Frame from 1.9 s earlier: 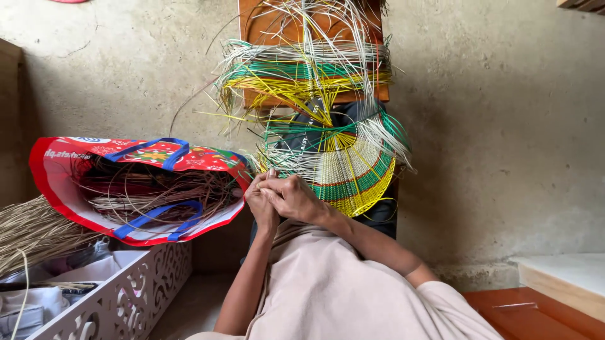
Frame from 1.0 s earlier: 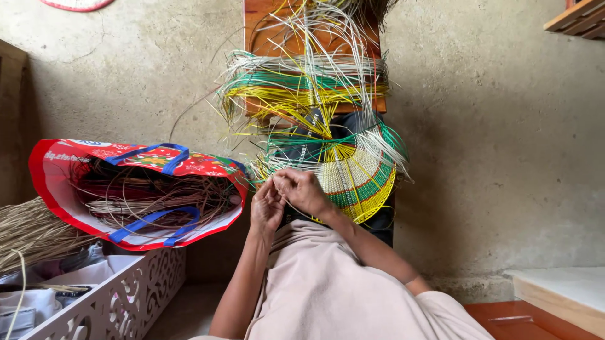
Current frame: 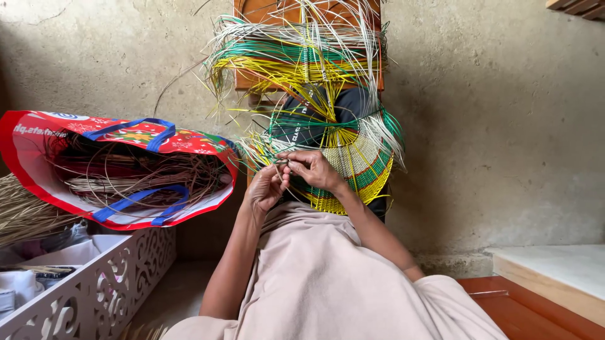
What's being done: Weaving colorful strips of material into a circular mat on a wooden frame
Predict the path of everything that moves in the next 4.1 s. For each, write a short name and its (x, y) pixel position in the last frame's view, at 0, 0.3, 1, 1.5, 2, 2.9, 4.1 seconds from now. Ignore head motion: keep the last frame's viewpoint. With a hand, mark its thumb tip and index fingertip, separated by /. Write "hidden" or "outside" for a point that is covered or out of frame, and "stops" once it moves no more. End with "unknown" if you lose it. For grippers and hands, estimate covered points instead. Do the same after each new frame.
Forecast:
partly woven green, yellow and white circular mat: (338, 159) (338, 158) (342, 154) (343, 159) (348, 160) (353, 152) (357, 152)
left hand: (280, 163)/(283, 164) (286, 165)/(287, 166) (285, 175)/(279, 159) (280, 169)/(288, 177) (291, 168)/(295, 165) (299, 167)/(299, 158) (306, 165)/(308, 155)
right hand: (287, 162)/(280, 162) (289, 165)/(281, 161) (276, 163)/(286, 169) (268, 170)/(280, 173) (298, 161)/(289, 165) (301, 160)/(307, 167) (311, 155)/(309, 152)

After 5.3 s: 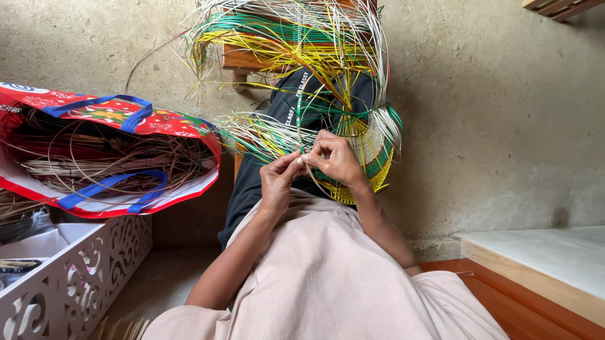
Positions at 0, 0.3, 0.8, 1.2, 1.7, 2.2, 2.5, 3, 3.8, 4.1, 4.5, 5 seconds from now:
partly woven green, yellow and white circular mat: (352, 144) (352, 143) (353, 144) (351, 149) (341, 148) (341, 154) (334, 147) (330, 147) (332, 144) (323, 143) stops
left hand: (302, 161)/(299, 151) (304, 162)/(301, 152) (304, 161)/(303, 153) (303, 162)/(304, 159) (291, 160)/(290, 178) (273, 159)/(276, 178) (268, 147)/(277, 162) (263, 152)/(264, 159) (339, 113)/(336, 113) (341, 120)/(339, 118) stops
right hand: (306, 158)/(312, 164) (308, 157)/(316, 162) (298, 152)/(296, 144) (282, 148)/(290, 149) (262, 152)/(272, 155) (259, 162)/(268, 160) (280, 174)/(290, 169) (279, 181)/(284, 182) (322, 144)/(322, 146) (356, 124)/(358, 118) (363, 116)/(363, 119) (360, 96)/(352, 95)

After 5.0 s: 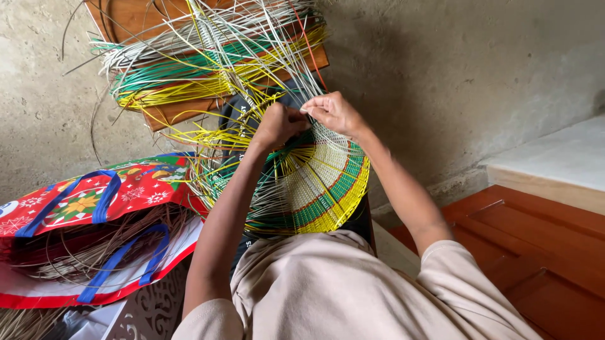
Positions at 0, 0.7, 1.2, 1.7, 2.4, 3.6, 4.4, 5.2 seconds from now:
left hand: (304, 129)/(302, 125) (303, 127)/(297, 123) (305, 130)/(301, 126) (307, 124)/(300, 125) (303, 123)/(284, 117) (298, 125)/(293, 122) (303, 121)/(296, 119) (302, 126)/(299, 121)
right hand: (308, 111)/(300, 113) (303, 140)/(310, 138) (313, 125)/(318, 130) (302, 126)/(315, 125) (305, 138)/(310, 135) (301, 118)/(303, 124) (298, 132)/(302, 125) (311, 122)/(312, 118)

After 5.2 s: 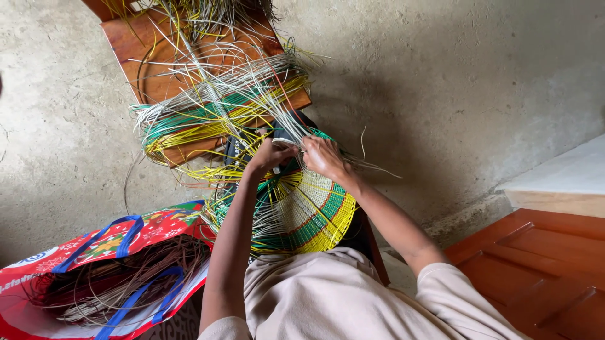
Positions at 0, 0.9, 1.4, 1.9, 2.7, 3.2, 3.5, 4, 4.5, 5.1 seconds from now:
left hand: (299, 155)/(296, 151) (298, 153)/(295, 150) (302, 152)/(293, 153) (297, 152)/(296, 152) (293, 148)/(293, 150) (301, 148)/(298, 150) (302, 148)/(298, 148) (301, 150)/(297, 152) (300, 141)/(297, 142) (300, 146)/(299, 148)
right hand: (307, 152)/(308, 148) (292, 144)/(296, 136) (301, 153)/(306, 153) (301, 144)/(309, 152) (291, 156)/(296, 153) (313, 149)/(317, 151) (309, 144)/(318, 150) (298, 132)/(298, 140) (297, 145)/(300, 141) (310, 137)/(322, 145)

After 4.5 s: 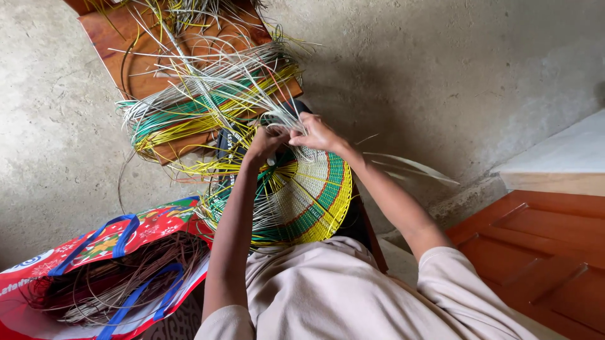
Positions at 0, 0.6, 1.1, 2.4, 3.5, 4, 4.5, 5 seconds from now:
partly woven green, yellow and white circular mat: (283, 183) (282, 183) (282, 182) (282, 179) (280, 181) (280, 178) (259, 188) (265, 193)
left hand: (293, 137)/(290, 138) (293, 142)/(292, 144) (296, 139)/(293, 138) (292, 133)/(290, 136) (302, 140)/(295, 138) (292, 132)/(286, 138) (262, 150)/(265, 140) (285, 161)/(276, 163)
right hand: (290, 141)/(293, 137) (303, 133)/(316, 140) (286, 127)/(289, 122) (285, 143)/(295, 141) (285, 129)/(289, 132) (287, 141)/(296, 139) (284, 157)/(295, 154) (309, 157)/(320, 161)

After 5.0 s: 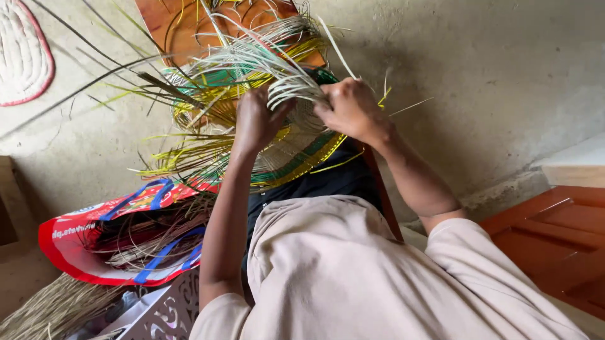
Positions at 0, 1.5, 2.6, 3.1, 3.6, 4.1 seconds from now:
partly woven green, yellow and white circular mat: (276, 134) (299, 132) (301, 132) (298, 132) stops
left hand: (297, 102)/(288, 105) (325, 113)/(329, 105) (326, 103)/(320, 106) (317, 108)/(312, 107) (321, 104)/(318, 108) (330, 106)/(320, 109)
right hand: (320, 103)/(330, 109) (345, 117)/(360, 127) (334, 99)/(350, 101) (320, 133)/(332, 136) (347, 102)/(357, 110) (346, 104)/(358, 111)

